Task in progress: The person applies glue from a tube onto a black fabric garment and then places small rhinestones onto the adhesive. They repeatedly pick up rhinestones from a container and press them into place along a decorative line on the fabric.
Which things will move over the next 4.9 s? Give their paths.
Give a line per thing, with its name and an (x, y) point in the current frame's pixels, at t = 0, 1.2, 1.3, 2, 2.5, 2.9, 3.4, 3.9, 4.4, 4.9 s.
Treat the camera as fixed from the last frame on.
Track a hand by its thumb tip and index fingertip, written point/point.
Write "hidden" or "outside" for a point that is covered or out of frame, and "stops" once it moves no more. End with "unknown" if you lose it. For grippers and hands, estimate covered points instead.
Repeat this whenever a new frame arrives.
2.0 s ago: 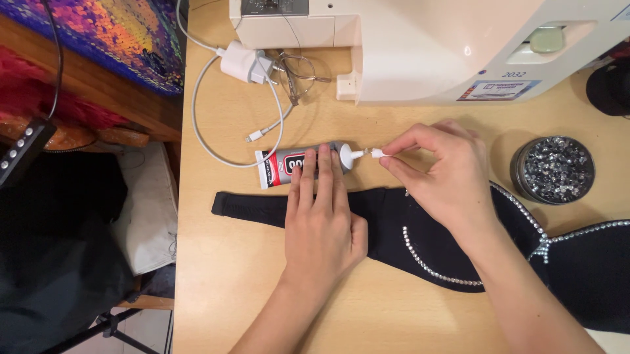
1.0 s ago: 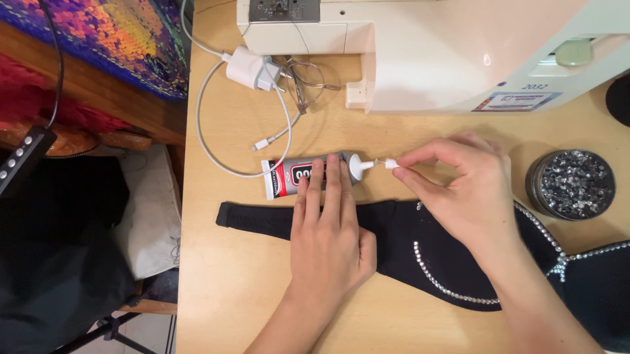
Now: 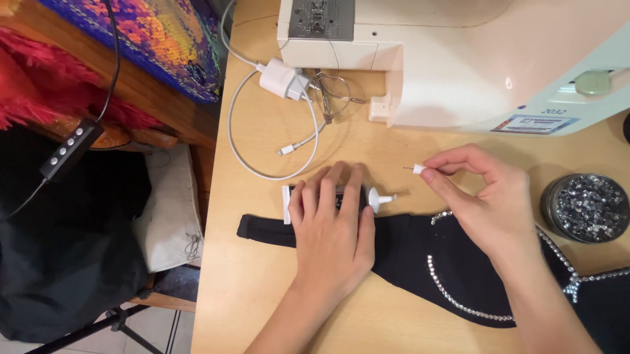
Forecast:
glue tube: (335, 202) (326, 211) (319, 219) (310, 217) (313, 213) (314, 213) (315, 212) stops
small white glue cap with pin: (419, 169) (409, 178) (407, 179) (414, 183) (399, 180) (379, 186) (377, 187) (383, 184) stops
black bra with rhinestones: (494, 272) (494, 272) (467, 277) (448, 276) stops
left hand: (369, 209)/(361, 167) (345, 193)/(348, 204) (345, 201)/(346, 221) (341, 217)/(330, 189) (358, 207)/(332, 162) (353, 215)/(335, 162) (353, 214)/(337, 164) (359, 210)/(337, 162) (357, 211)/(338, 162) (359, 211)/(346, 168)
right hand: (425, 173)/(427, 165) (414, 184)/(419, 174) (416, 189)/(418, 173) (417, 190)/(419, 178) (400, 187)/(406, 175) (384, 196)/(388, 196) (380, 197)/(387, 198) (385, 191)/(392, 196) (385, 190)/(390, 195) (390, 188)/(397, 194)

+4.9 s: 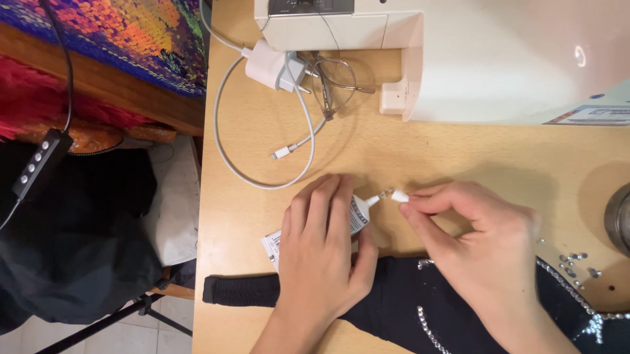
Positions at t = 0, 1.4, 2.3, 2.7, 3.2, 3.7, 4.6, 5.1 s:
glue tube: (319, 231) (325, 239) (328, 239) (329, 241) (332, 243) (334, 245) (343, 239) (329, 234)
small white glue cap with pin: (400, 197) (397, 228) (405, 226) (407, 228) (402, 233) (408, 236) (423, 218) (434, 210)
left hand: (367, 231)/(351, 179) (369, 234)/(341, 213) (373, 236)/(346, 215) (375, 236)/(351, 214) (370, 237)/(353, 219) (376, 240)/(361, 220) (385, 232)/(372, 214) (367, 247)/(349, 202)
right hand: (406, 203)/(414, 211) (412, 234)/(403, 223) (417, 226)/(408, 219) (424, 225)/(407, 220) (415, 225)/(406, 225) (406, 218)/(444, 248) (427, 204)/(450, 228) (441, 218)/(434, 205)

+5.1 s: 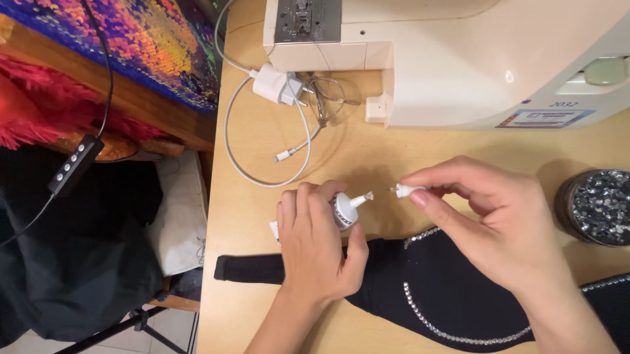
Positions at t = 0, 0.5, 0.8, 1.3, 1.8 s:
glue tube: (323, 216) (325, 207) (325, 229) (313, 213) (328, 207)
small white glue cap with pin: (406, 190) (408, 187) (416, 182) (408, 208) (401, 203)
left hand: (355, 227)/(339, 189) (351, 216)/(338, 188) (338, 213)/(322, 212) (321, 201)/(321, 200) (330, 202)/(336, 202)
right hand: (412, 196)/(406, 186) (417, 192)/(415, 179) (422, 192)/(425, 177) (413, 218)/(415, 200) (409, 212)/(410, 195)

